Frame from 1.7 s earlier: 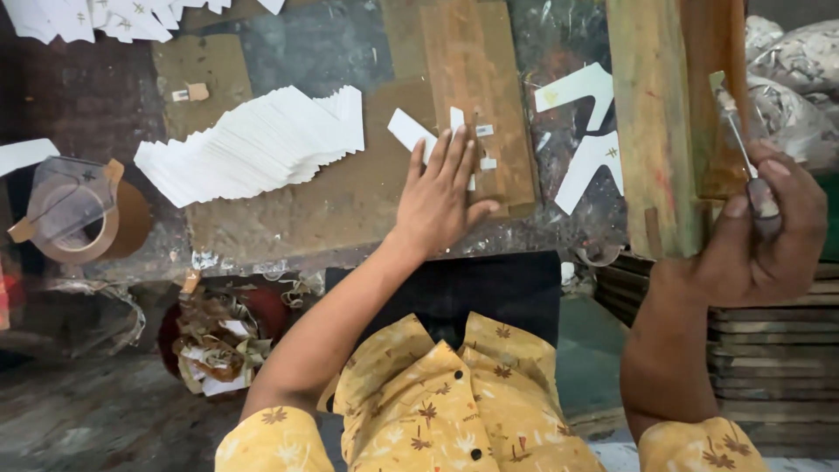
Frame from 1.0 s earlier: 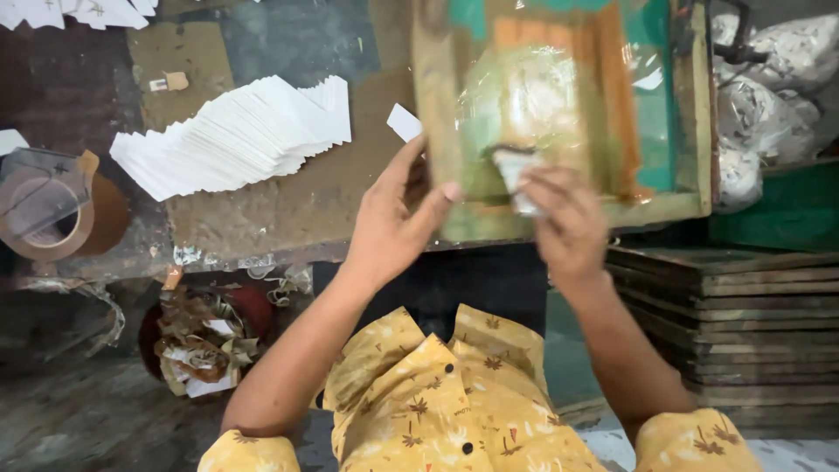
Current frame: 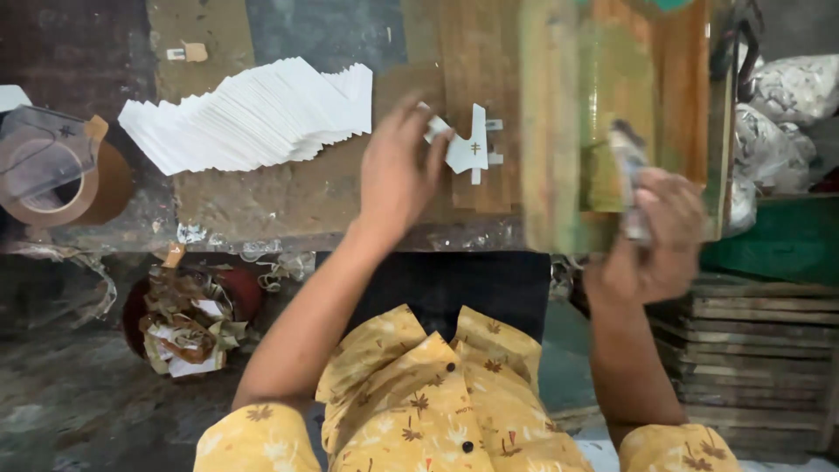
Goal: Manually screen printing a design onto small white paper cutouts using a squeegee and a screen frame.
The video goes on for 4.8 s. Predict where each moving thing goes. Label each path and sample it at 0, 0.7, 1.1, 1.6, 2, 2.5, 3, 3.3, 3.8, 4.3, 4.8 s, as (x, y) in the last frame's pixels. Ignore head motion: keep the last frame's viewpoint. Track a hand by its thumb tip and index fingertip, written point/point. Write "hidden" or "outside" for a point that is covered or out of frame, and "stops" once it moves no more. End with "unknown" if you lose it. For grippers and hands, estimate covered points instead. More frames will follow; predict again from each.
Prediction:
wooden screen printing frame with green mesh: (623, 98) (678, 104) (688, 119) (592, 98) (582, 101) (605, 96) (703, 83) (664, 93) (692, 116) (572, 92) (579, 86)
small squeegee: (631, 177) (722, 168) (736, 169) (529, 189) (494, 154) (565, 214) (741, 190) (704, 168) (728, 183) (509, 209) (484, 200)
white V-shaped paper cutout: hidden (421, 134) (457, 135) (428, 119) (428, 119) (449, 154) hidden hidden hidden hidden hidden
white V-shaped paper cutout: hidden hidden hidden hidden hidden hidden hidden (430, 132) (470, 142) (420, 118) (420, 118)
left hand: (451, 148)/(436, 114) (480, 206)/(438, 150) (514, 208)/(492, 141) (476, 193)/(456, 135) (455, 201)/(424, 157) (471, 198)/(459, 153) (387, 86)/(339, 47) (487, 210)/(451, 151) (519, 234)/(498, 165) (458, 189)/(432, 150) (453, 193)/(422, 153)
right hand: (632, 214)/(638, 194) (723, 219)/(744, 189) (739, 218)/(761, 192) (558, 222)/(538, 197) (507, 190)/(488, 171) (572, 231)/(569, 213) (740, 231)/(763, 207) (709, 213)/(733, 188) (731, 221)/(756, 197) (534, 231)/(515, 207) (504, 228)/(483, 206)

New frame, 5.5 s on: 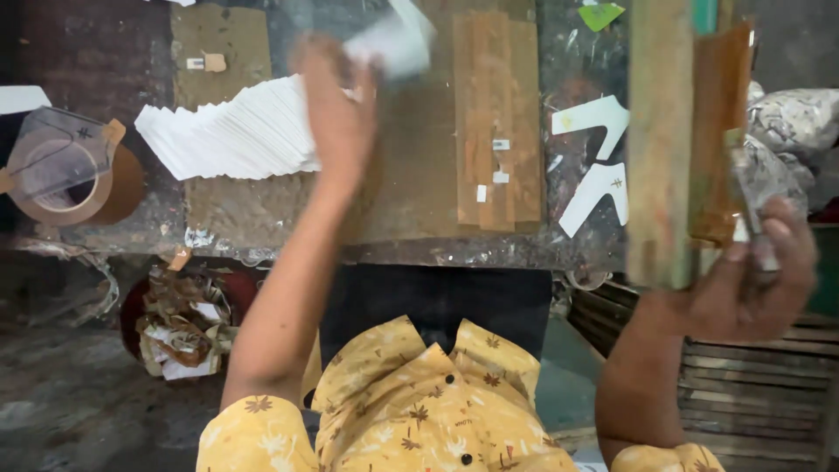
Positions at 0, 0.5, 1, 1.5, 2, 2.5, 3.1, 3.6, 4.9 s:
wooden screen printing frame with green mesh: (688, 118) (659, 113) (677, 123) (681, 131) (578, 114) (582, 103) (679, 66) (689, 109) (702, 77)
small squeegee: (749, 203) (704, 181) (727, 180) (722, 188) (523, 207) (492, 194) (664, 211) (724, 202) (723, 199)
white V-shaped paper cutout: hidden hidden (440, 144) (462, 156) (429, 132) (429, 132) (471, 165) hidden hidden
left hand: (382, 80)/(354, 58) (463, 205)/(415, 148) (501, 227)/(475, 164) (514, 245)/(497, 178) (467, 200)/(442, 160) (456, 212)/(427, 170) (451, 160)/(436, 132) (432, 188)/(390, 137) (436, 193)/(434, 174)
right hand: (706, 248)/(732, 241) (709, 225)/(734, 199) (729, 228)/(754, 204) (726, 231)/(747, 207) (547, 237)/(529, 214) (503, 230)/(491, 204) (668, 240)/(679, 216) (727, 238)/(743, 216) (722, 225)/(750, 207)

